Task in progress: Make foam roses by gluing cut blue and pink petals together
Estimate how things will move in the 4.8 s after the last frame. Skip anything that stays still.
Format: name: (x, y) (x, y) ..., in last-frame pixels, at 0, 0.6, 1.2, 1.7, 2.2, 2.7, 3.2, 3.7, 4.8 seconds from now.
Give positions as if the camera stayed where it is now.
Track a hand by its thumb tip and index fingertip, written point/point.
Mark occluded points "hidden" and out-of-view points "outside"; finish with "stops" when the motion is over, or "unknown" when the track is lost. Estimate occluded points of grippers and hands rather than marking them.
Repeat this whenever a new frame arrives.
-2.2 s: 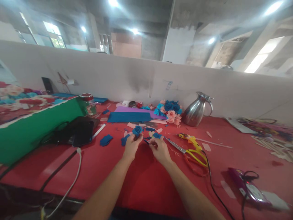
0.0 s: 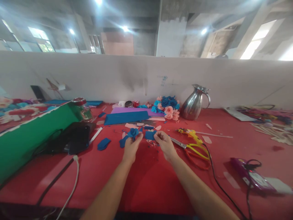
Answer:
blue foam rose: (134, 133) (138, 135) (140, 135) (138, 134) (141, 135) (141, 135) (143, 136) (143, 136) (141, 134)
blue foam petal: (150, 135) (149, 140) (149, 139) (149, 142) (150, 149) (149, 150) (149, 150) (149, 150) (150, 144)
yellow hot glue gun: (190, 133) (190, 133) (190, 133) (190, 133) (192, 125) (174, 145) (169, 150) (167, 149) hidden
left hand: (144, 136)/(142, 133) (147, 139)/(146, 138) (148, 139)/(146, 137) (148, 139)/(144, 138) (151, 146)/(146, 146) (149, 147)/(146, 148) (149, 148)/(148, 149) (149, 149)/(147, 148) (148, 142)/(148, 141)
right hand: (154, 134)/(156, 138) (148, 142)/(150, 139) (148, 143)/(149, 139) unknown

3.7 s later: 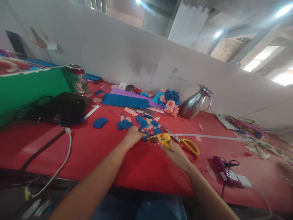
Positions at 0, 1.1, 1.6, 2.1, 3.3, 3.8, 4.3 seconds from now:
blue foam rose: (142, 122) (142, 120) (142, 123) (145, 118) (146, 119) stops
blue foam petal: (146, 136) (149, 131) (148, 130) (157, 121) hidden (157, 120) (157, 120)
yellow hot glue gun: (163, 139) hidden (186, 131) stops
left hand: (146, 135)/(144, 135) (147, 129)/(147, 128) (148, 130)/(147, 129) (148, 123)/(145, 126) (150, 127)/(147, 128) stops

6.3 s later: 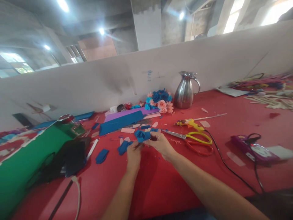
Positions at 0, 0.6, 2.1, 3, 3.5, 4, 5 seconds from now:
right hand: (143, 142)/(144, 141) (147, 141)/(144, 139) (150, 135)/(147, 133) (147, 139)/(148, 139) (144, 139)/(146, 138) (150, 132)/(149, 132) (146, 140)/(148, 136)

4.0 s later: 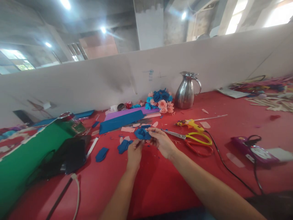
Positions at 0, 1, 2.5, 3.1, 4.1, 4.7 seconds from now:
right hand: (150, 131)/(149, 131) (145, 139)/(148, 135) (150, 139)/(148, 136) (146, 138)/(146, 137) (142, 140)/(144, 139) (143, 139)/(145, 139)

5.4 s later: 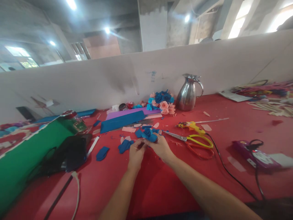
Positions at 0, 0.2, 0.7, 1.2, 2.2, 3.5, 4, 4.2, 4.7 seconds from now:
left hand: (149, 143)/(150, 142) (150, 142)/(150, 142) (149, 142)/(150, 142) (144, 139)/(145, 143) (144, 141)/(145, 142) (143, 139)/(144, 143) stops

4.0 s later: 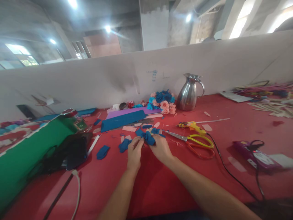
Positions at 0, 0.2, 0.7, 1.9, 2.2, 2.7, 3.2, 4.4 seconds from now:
left hand: (144, 138)/(145, 143) (143, 138)/(144, 143) (143, 139)/(143, 142) (150, 141)/(150, 141) (151, 142)/(150, 141) (147, 141)/(147, 140) (148, 141)/(147, 142) (147, 141)/(146, 144)
right hand: (147, 142)/(147, 144) (147, 141)/(147, 143) (145, 141)/(146, 141) (145, 139)/(146, 139) (145, 140)/(145, 141) (144, 142)/(144, 139) (149, 134)/(150, 141) (151, 133)/(151, 131)

